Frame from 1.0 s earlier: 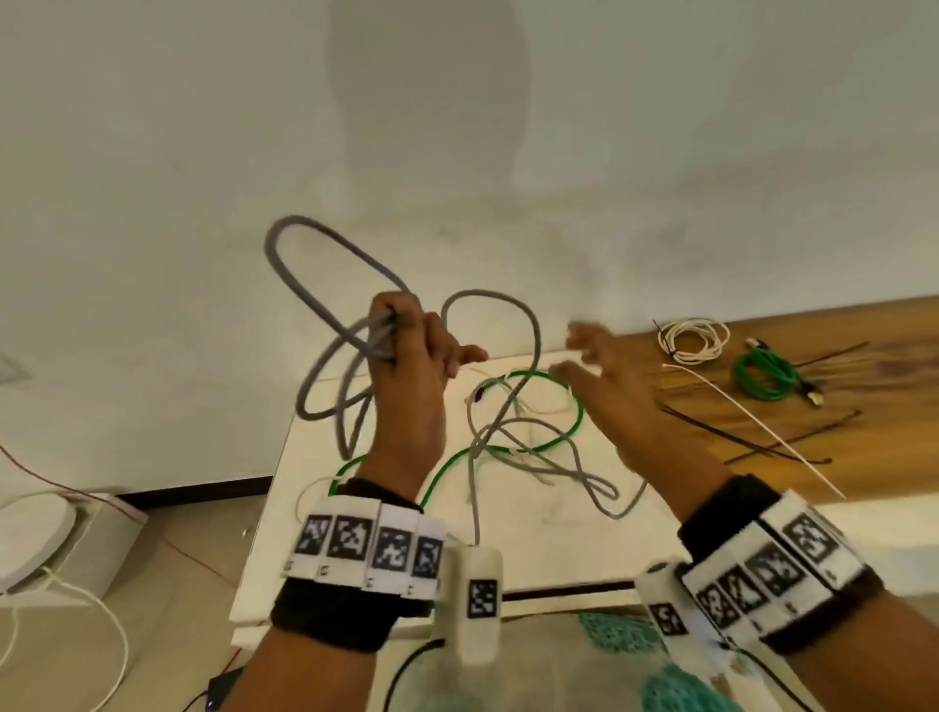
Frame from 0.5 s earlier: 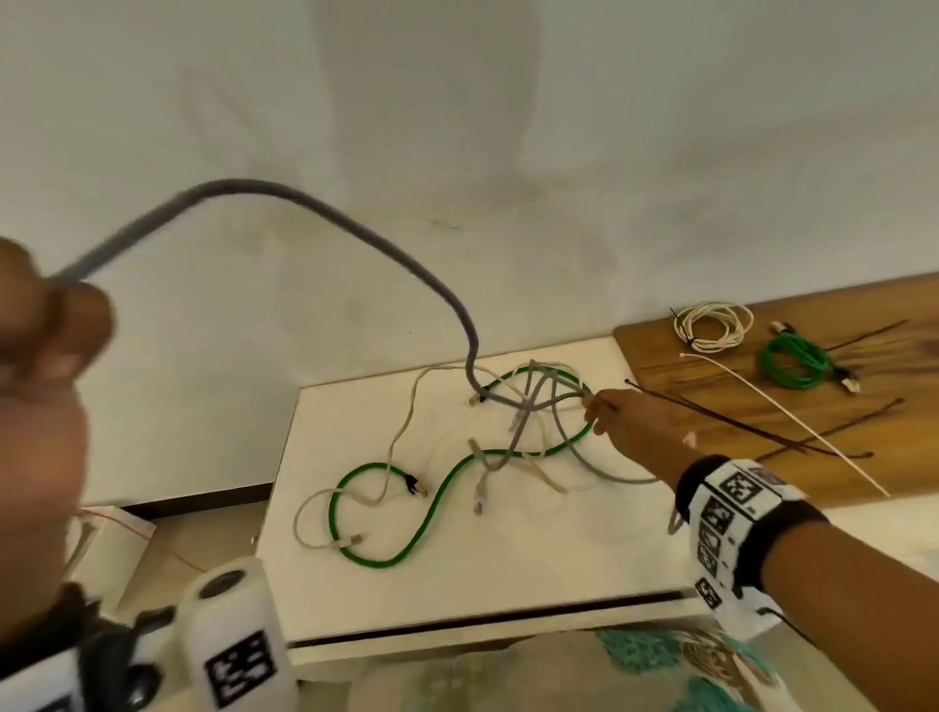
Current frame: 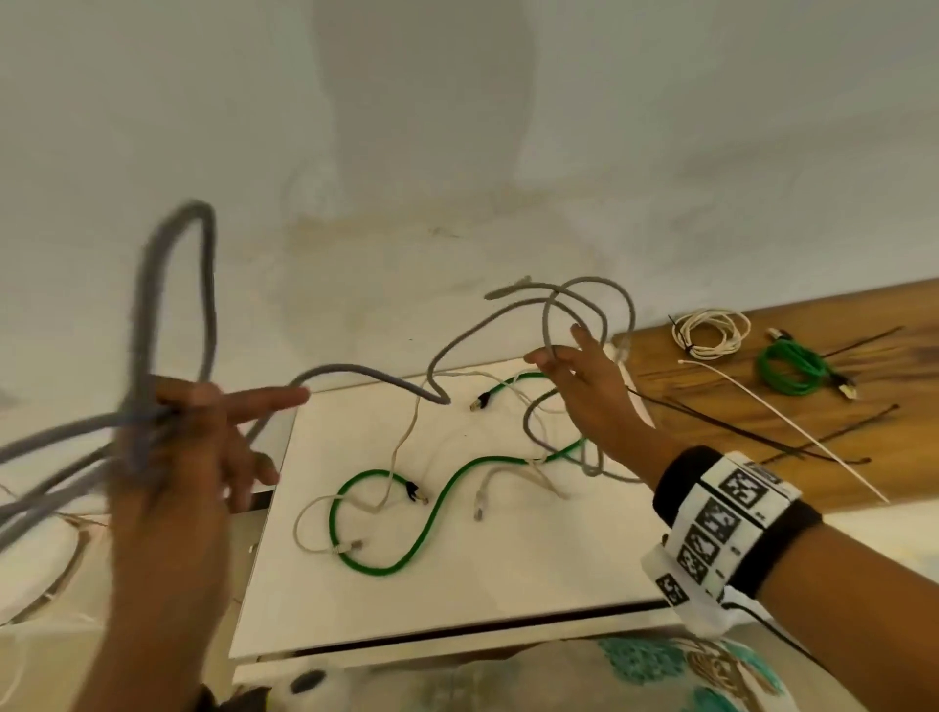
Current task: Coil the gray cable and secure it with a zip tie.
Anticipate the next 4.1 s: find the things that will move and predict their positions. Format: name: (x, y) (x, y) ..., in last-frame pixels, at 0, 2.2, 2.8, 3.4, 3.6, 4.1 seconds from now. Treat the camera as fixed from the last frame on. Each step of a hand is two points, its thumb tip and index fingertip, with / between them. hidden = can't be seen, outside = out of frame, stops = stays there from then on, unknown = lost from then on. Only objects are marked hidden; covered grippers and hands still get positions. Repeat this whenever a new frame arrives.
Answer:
thick gray cable: (198, 389) (107, 593) outside outside outside outside
thin gray cable: (580, 352) (507, 415) (498, 443) stops
left hand: (222, 405)/(266, 421) (68, 568)/(17, 615) outside/(387, 663) unknown
right hand: (539, 355)/(524, 355) (473, 353)/(493, 357) (582, 655)/(566, 691) unknown

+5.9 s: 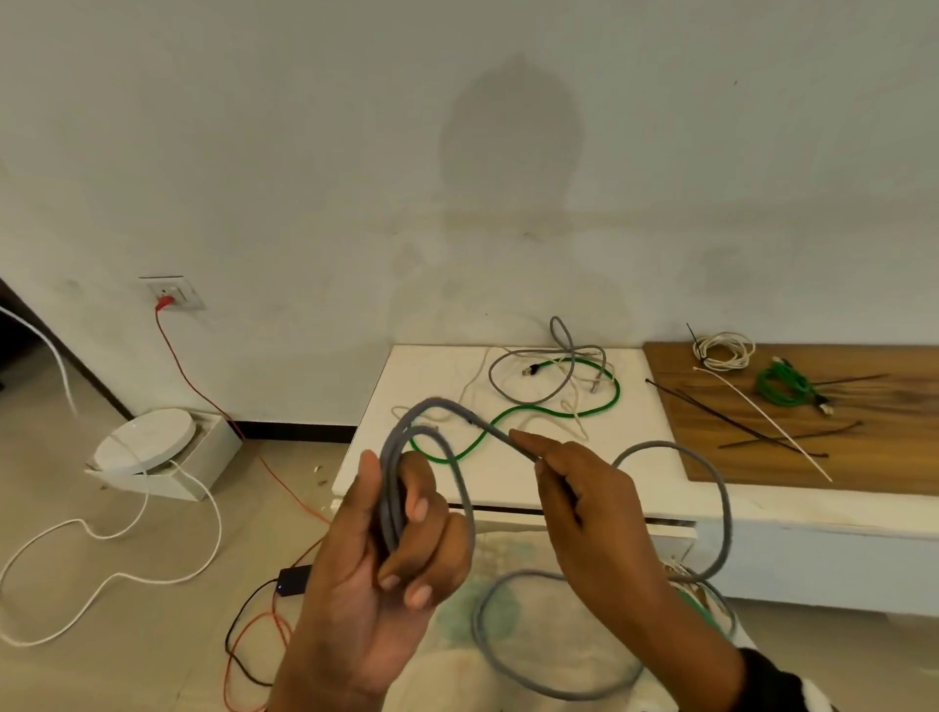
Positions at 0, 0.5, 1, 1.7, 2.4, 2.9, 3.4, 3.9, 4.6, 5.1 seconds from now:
thick gray cable: (469, 477) (439, 497) (433, 496) (496, 503) (484, 513) (515, 528) (515, 537) (501, 553) (463, 493) (457, 489)
left hand: (387, 449)/(436, 497) (339, 430)/(360, 509) (463, 483)/(457, 528) (450, 470)/(428, 551) (423, 452)/(419, 545) (465, 486)/(497, 508) (444, 461)/(522, 490) (461, 472)/(462, 534) (408, 432)/(423, 482) (429, 461)/(438, 487)
right hand: (538, 464)/(509, 428) (475, 563)/(452, 491) (477, 630)/(450, 583) (564, 482)/(545, 492) (528, 495)/(509, 459) (540, 493)/(504, 471) (536, 481)/(503, 492) (590, 435)/(582, 416) (526, 519)/(516, 488) (477, 510)/(472, 479)

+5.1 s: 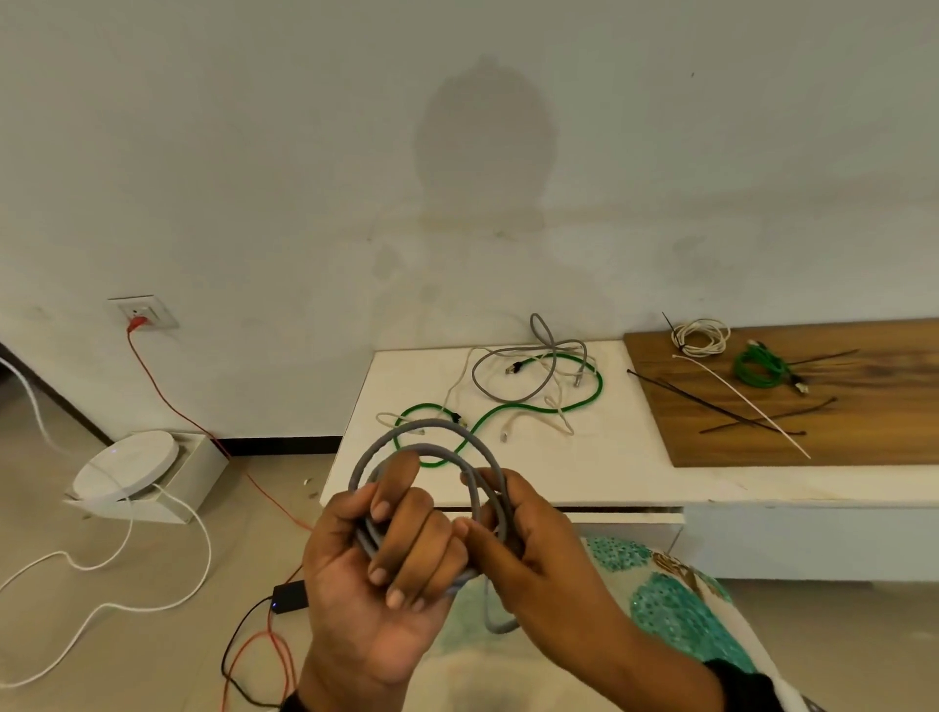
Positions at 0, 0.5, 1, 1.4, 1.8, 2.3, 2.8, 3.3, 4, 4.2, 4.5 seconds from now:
thick gray cable: (431, 496) (444, 536) (470, 541) (480, 530) (444, 500) (371, 489) (395, 473) (505, 545) (435, 520) (424, 487) (424, 490)
left hand: (401, 470)/(409, 496) (385, 457)/(443, 508) (432, 468)/(456, 511) (452, 478)/(488, 509) (395, 445)/(431, 490) (359, 482)/(397, 517) (473, 503)/(479, 516) (514, 520)/(494, 604) (405, 492)/(378, 574) (374, 474)/(354, 553) (359, 462)/(350, 540)
right hand: (454, 515)/(448, 485) (493, 514)/(453, 445) (561, 428)/(531, 430) (570, 391)/(567, 385) (499, 495)/(483, 483) (458, 569)/(454, 578) (477, 651)/(468, 574) (532, 470)/(557, 462) (557, 312)/(556, 300) (559, 227)/(575, 215) (539, 376)/(566, 371)

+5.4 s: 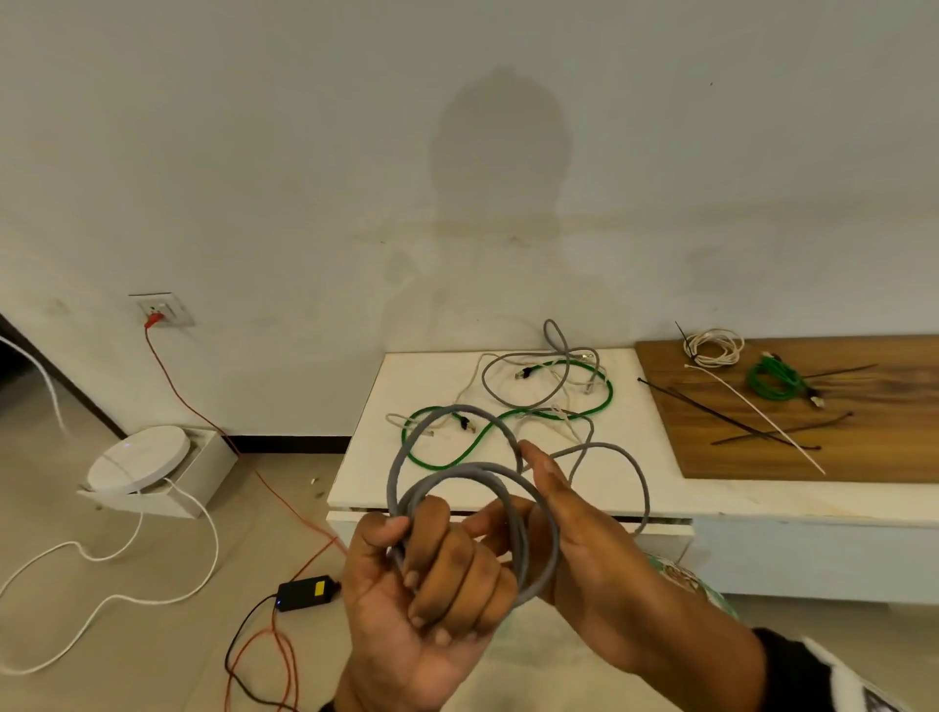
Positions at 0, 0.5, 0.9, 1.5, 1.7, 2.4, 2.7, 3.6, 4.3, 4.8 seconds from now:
thick gray cable: (474, 506) (486, 499) (507, 489) (496, 525) (464, 520) (445, 491) (405, 457) (497, 545) (493, 539) (494, 523)
left hand: (431, 493)/(430, 553) (464, 505)/(458, 555) (476, 476)/(490, 518) (442, 462)/(441, 528) (408, 449)/(408, 512) (380, 437)/(390, 483) (374, 448)/(383, 515) (531, 503)/(522, 563) (546, 549)/(566, 563) (466, 477)/(450, 554)
right hand: (532, 453)/(471, 481) (522, 477)/(526, 418) (532, 461)/(522, 431) (521, 453)/(507, 454) (551, 471)/(546, 517) (549, 459)/(562, 487) (500, 620)/(471, 565) (521, 589)/(522, 543) (514, 527)/(493, 491) (579, 446)/(563, 455)

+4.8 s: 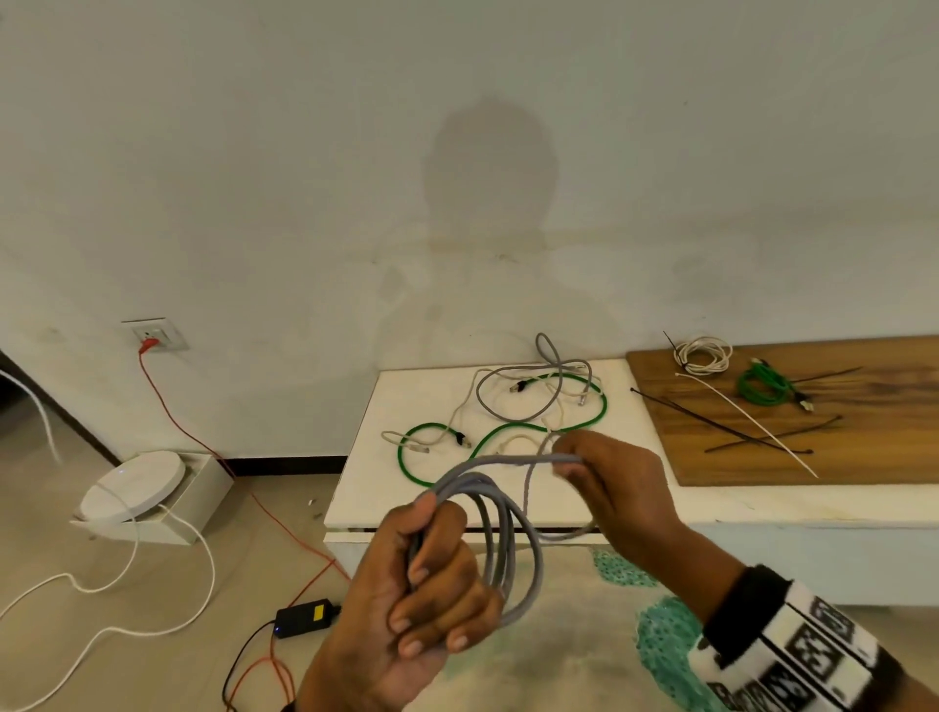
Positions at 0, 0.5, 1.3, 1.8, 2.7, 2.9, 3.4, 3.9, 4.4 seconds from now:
thick gray cable: (484, 536) (453, 498) (332, 496) (411, 512) (341, 472) (384, 428) (394, 463) (391, 477) (394, 501)
loose beige cable: (484, 402) (484, 402) (484, 402) (484, 402) (570, 407) (577, 392) (544, 370) (495, 354) (481, 388)
left hand: (455, 491)/(440, 568) (408, 475)/(400, 559) (379, 483)/(378, 417) (492, 528)/(490, 535) (389, 458)/(367, 512) (431, 449)/(404, 508) (448, 476)/(431, 531) (436, 486)/(429, 532) (324, 427)/(338, 462)
right hand: (565, 456)/(552, 466) (622, 354)/(615, 366) (435, 582)/(430, 576) (505, 607)/(475, 597) (621, 422)/(625, 427) (581, 399)/(597, 380) (554, 333)/(567, 333) (558, 336)/(543, 341) (599, 437)/(585, 439)

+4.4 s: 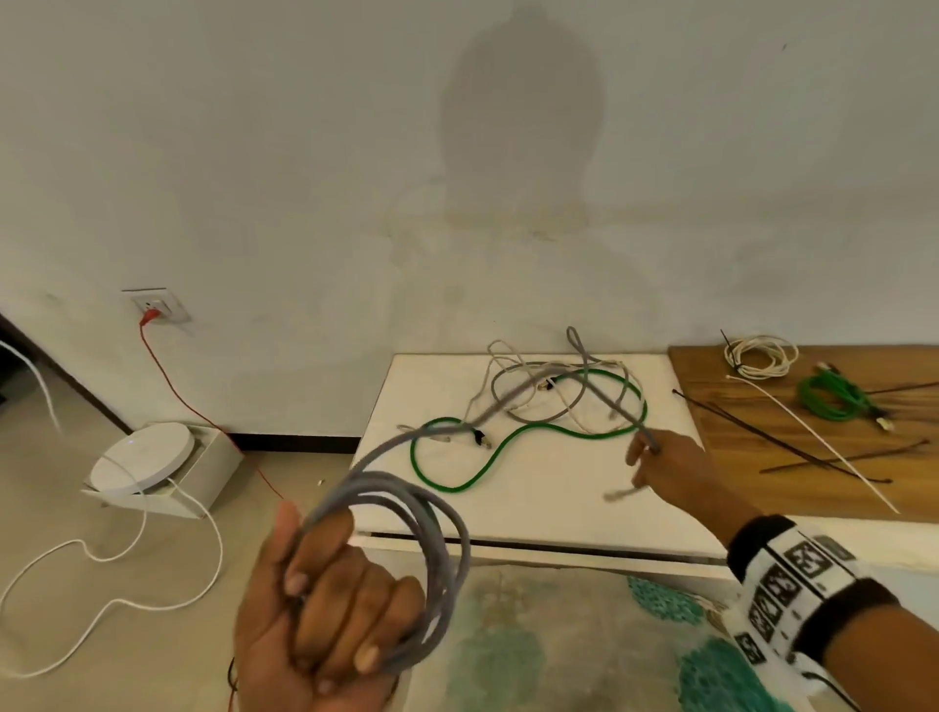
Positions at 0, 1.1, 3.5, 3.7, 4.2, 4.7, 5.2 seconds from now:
thick gray cable: (403, 551) (347, 646) hidden (562, 647) (591, 669) (580, 622) (583, 617)
left hand: (311, 484)/(326, 544) (450, 624)/(474, 589) unknown
right hand: (647, 461)/(631, 465) outside unknown

